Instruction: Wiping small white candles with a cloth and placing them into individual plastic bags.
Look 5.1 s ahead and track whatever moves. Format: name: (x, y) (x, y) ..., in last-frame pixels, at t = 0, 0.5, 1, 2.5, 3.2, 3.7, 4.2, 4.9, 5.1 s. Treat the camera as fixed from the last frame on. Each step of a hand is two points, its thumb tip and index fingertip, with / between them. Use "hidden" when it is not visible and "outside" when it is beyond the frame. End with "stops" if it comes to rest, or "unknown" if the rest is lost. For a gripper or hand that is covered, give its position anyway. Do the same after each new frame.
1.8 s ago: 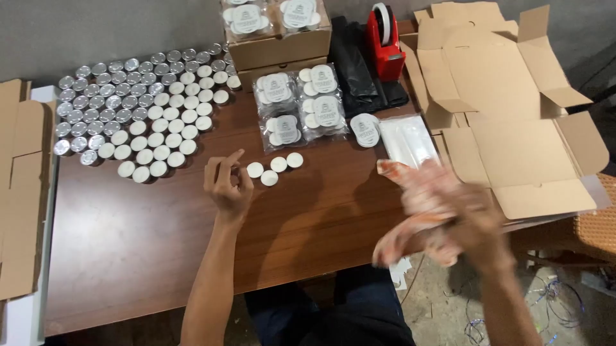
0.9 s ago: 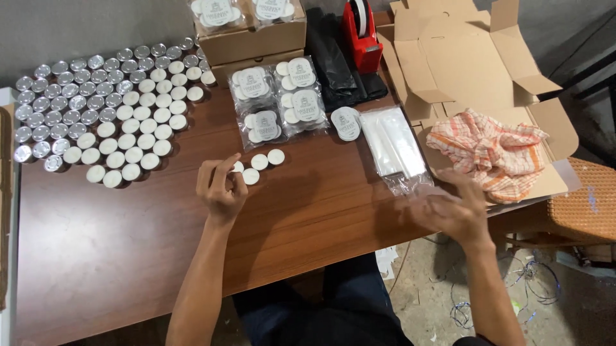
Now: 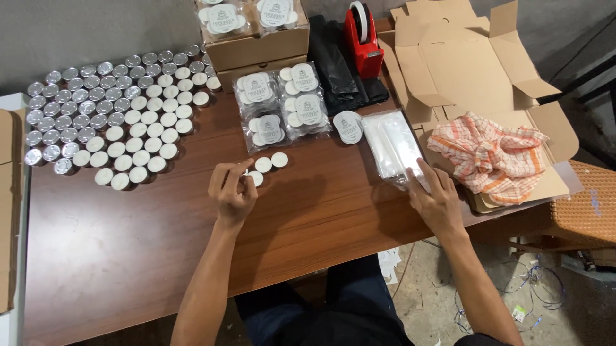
clear plastic bag: hidden hidden (396, 157) (383, 217) (314, 187) (317, 185) (318, 188) (301, 175) (293, 171)
left hand: (238, 175)/(253, 162) (239, 175)/(258, 166) (241, 175)/(259, 166) (306, 213)/(306, 171) (294, 182)/(305, 177) (314, 198)/(310, 180) (311, 196)/(308, 180) (291, 179)/(284, 164) (287, 176)/(279, 159)
right hand: (412, 182)/(409, 173) (410, 182)/(416, 190) (417, 186)/(416, 186) (385, 223)/(387, 205) (296, 248)/(298, 229) unknown

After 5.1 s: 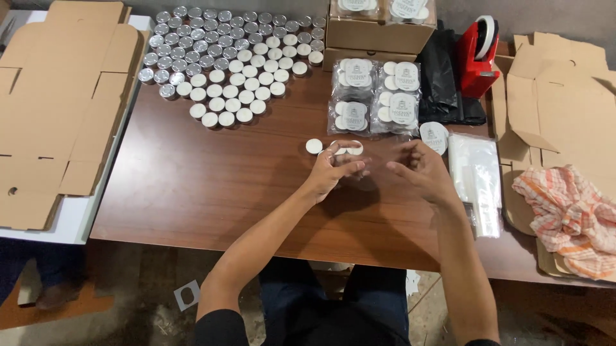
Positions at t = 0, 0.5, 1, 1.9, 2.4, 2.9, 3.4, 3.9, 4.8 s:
clear plastic bag: (371, 161) (359, 149) (361, 151) (369, 158) (366, 155) (363, 155) (366, 150) (363, 152) (375, 164)
small white candle: (354, 148) (354, 148) (354, 148) (354, 148) (354, 148) (356, 148) (414, 134) (409, 138) (372, 153)
left hand: (364, 164)/(359, 146) (348, 145)/(351, 138) (350, 147)/(349, 142) (351, 149)/(357, 139) (345, 147)/(344, 143) (347, 148)/(346, 145) (347, 144)/(347, 144) (347, 145)/(346, 145) (363, 163)/(366, 153)
right hand: (389, 164)/(399, 147) (383, 143)/(392, 142) (392, 152)/(385, 148) (392, 153)/(379, 148) (398, 149)/(389, 139) (364, 165)/(370, 155) (408, 141)/(425, 127) (401, 148)/(419, 133) (380, 165)/(381, 157)

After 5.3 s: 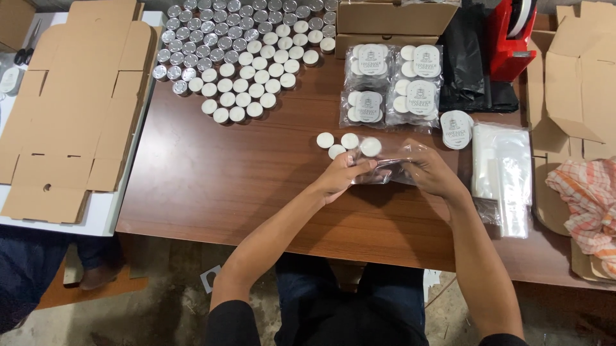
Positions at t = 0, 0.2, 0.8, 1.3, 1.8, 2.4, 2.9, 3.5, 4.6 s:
clear plastic bag: (385, 161) (385, 162) (378, 152) (349, 119) (345, 120) (374, 149) (385, 156) (386, 156) (322, 100)
small white candle: (371, 147) (371, 145) (359, 133) (323, 112) (320, 112) (351, 132) (366, 141) (369, 143) (305, 101)
small white candle: (349, 141) (349, 141) (352, 143) (354, 144) (385, 153) (419, 139) (389, 155) (373, 162) (310, 120)
left hand: (378, 163)/(381, 154) (375, 162)/(378, 154) (354, 136)/(357, 137) (319, 114)/(325, 105) (310, 110)/(323, 109) (344, 127)/(353, 129) (354, 138)/(363, 135) (355, 142)/(361, 140) (298, 105)/(303, 95)
right hand: (400, 159)/(385, 161) (402, 160)/(384, 158) (409, 149)/(397, 139) (368, 162)/(366, 151) (381, 162)/(394, 146) (411, 151)/(427, 129) (392, 168)/(392, 145) (403, 163)/(388, 161) (352, 171)/(348, 155)

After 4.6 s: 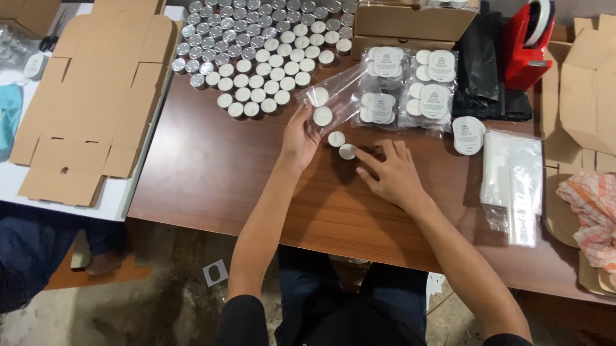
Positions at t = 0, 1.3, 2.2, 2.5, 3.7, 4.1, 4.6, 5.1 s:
clear plastic bag: (335, 96) (390, 143) (397, 155) (396, 150) (355, 111) (377, 136) (388, 147) (389, 146)
small white candle: (319, 96) (370, 131) (379, 141) (374, 137) (328, 107) (353, 124) (364, 134) (364, 134)
small white candle: (322, 116) (365, 150) (375, 160) (371, 157) (334, 127) (354, 143) (362, 153) (364, 154)
small white candle: (347, 152) (420, 140) (399, 144) (397, 138) (347, 101) (373, 122) (384, 135) (385, 133)
small white candle: (336, 139) (336, 139) (336, 139) (336, 139) (375, 161) (428, 130) (411, 149) (398, 147)
left hand: (312, 100)/(317, 91) (361, 134)/(368, 127) (369, 146)/(377, 137) (366, 139)/(375, 131) (314, 104)/(335, 102) (347, 121)/(361, 113) (361, 136)/(373, 123) (365, 138)/(374, 124)
right hand: (361, 168)/(358, 153) (416, 156)/(425, 131) (409, 154)/(413, 145) (422, 143)/(419, 139) (374, 171)/(384, 153) (423, 144)/(436, 122) (413, 164)/(403, 139) (413, 157)/(411, 144)

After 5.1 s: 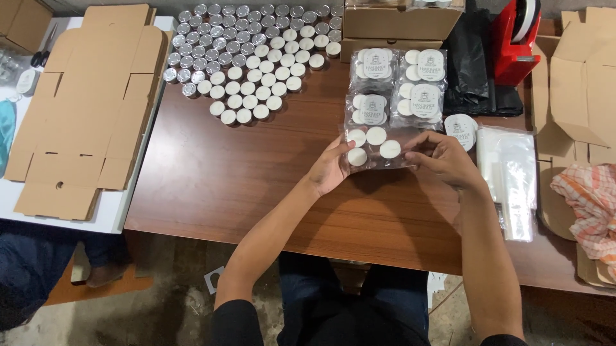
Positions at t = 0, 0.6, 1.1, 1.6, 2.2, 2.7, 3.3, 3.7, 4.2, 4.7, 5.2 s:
clear plastic bag: (381, 148) (380, 140) (382, 150) (388, 149) (388, 150) (390, 145) (391, 147) stops
small white candle: (356, 137) (350, 136) (386, 162) (396, 162) stops
small white candle: (357, 157) (357, 153) (369, 157) (378, 162) stops
small white candle: (376, 136) (369, 126) (395, 148) (399, 149) (400, 150) (401, 148) (402, 150) stops
small white candle: (390, 149) (375, 146) (377, 141) (380, 149) (381, 149) (382, 150) stops
white printed paper label: (460, 130) (460, 130) (460, 130) (460, 130) (460, 130) (461, 128) (462, 129) (462, 128) (467, 131) (468, 110) (412, 120)
left hand: (356, 141)/(365, 127) (356, 141)/(357, 122) (361, 144)/(360, 132) (365, 150)/(374, 141) (370, 149)/(374, 143) (372, 150)/(377, 142) (373, 152)/(378, 144) (373, 152)/(378, 143) (374, 152)/(379, 143) (375, 155)/(381, 148) (373, 154)/(378, 149)
right hand: (405, 158)/(403, 145) (427, 137)/(416, 125) (408, 134)/(403, 128) (405, 137)/(403, 130) (418, 134)/(409, 132) (448, 135)/(471, 125) (453, 143)/(472, 127) (451, 141)/(476, 127) (472, 131)/(481, 126) (486, 108)/(489, 102) (421, 115)/(416, 105)

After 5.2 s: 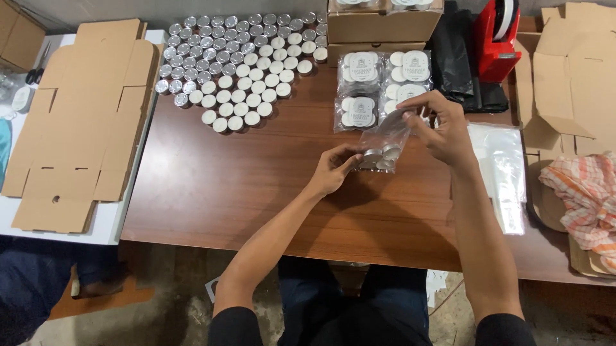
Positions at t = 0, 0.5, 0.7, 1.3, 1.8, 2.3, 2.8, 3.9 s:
white printed paper label: (397, 120) (381, 145) (379, 151) (377, 159) (378, 160) (377, 158) (376, 160) (383, 161)
left hand: (362, 155)/(367, 150) (365, 155)/(370, 147) (364, 156)/(369, 148) (364, 158)/(370, 151) (361, 155)/(367, 149) (362, 151)/(363, 142) (356, 153)/(359, 148) (361, 161)/(361, 161)
right hand: (405, 115)/(400, 105) (392, 138)/(386, 134) (384, 142)/(386, 138) (389, 155)/(387, 148) (406, 139)/(414, 118) (394, 148)/(392, 142) (402, 151)/(404, 140) (406, 154)/(409, 160)

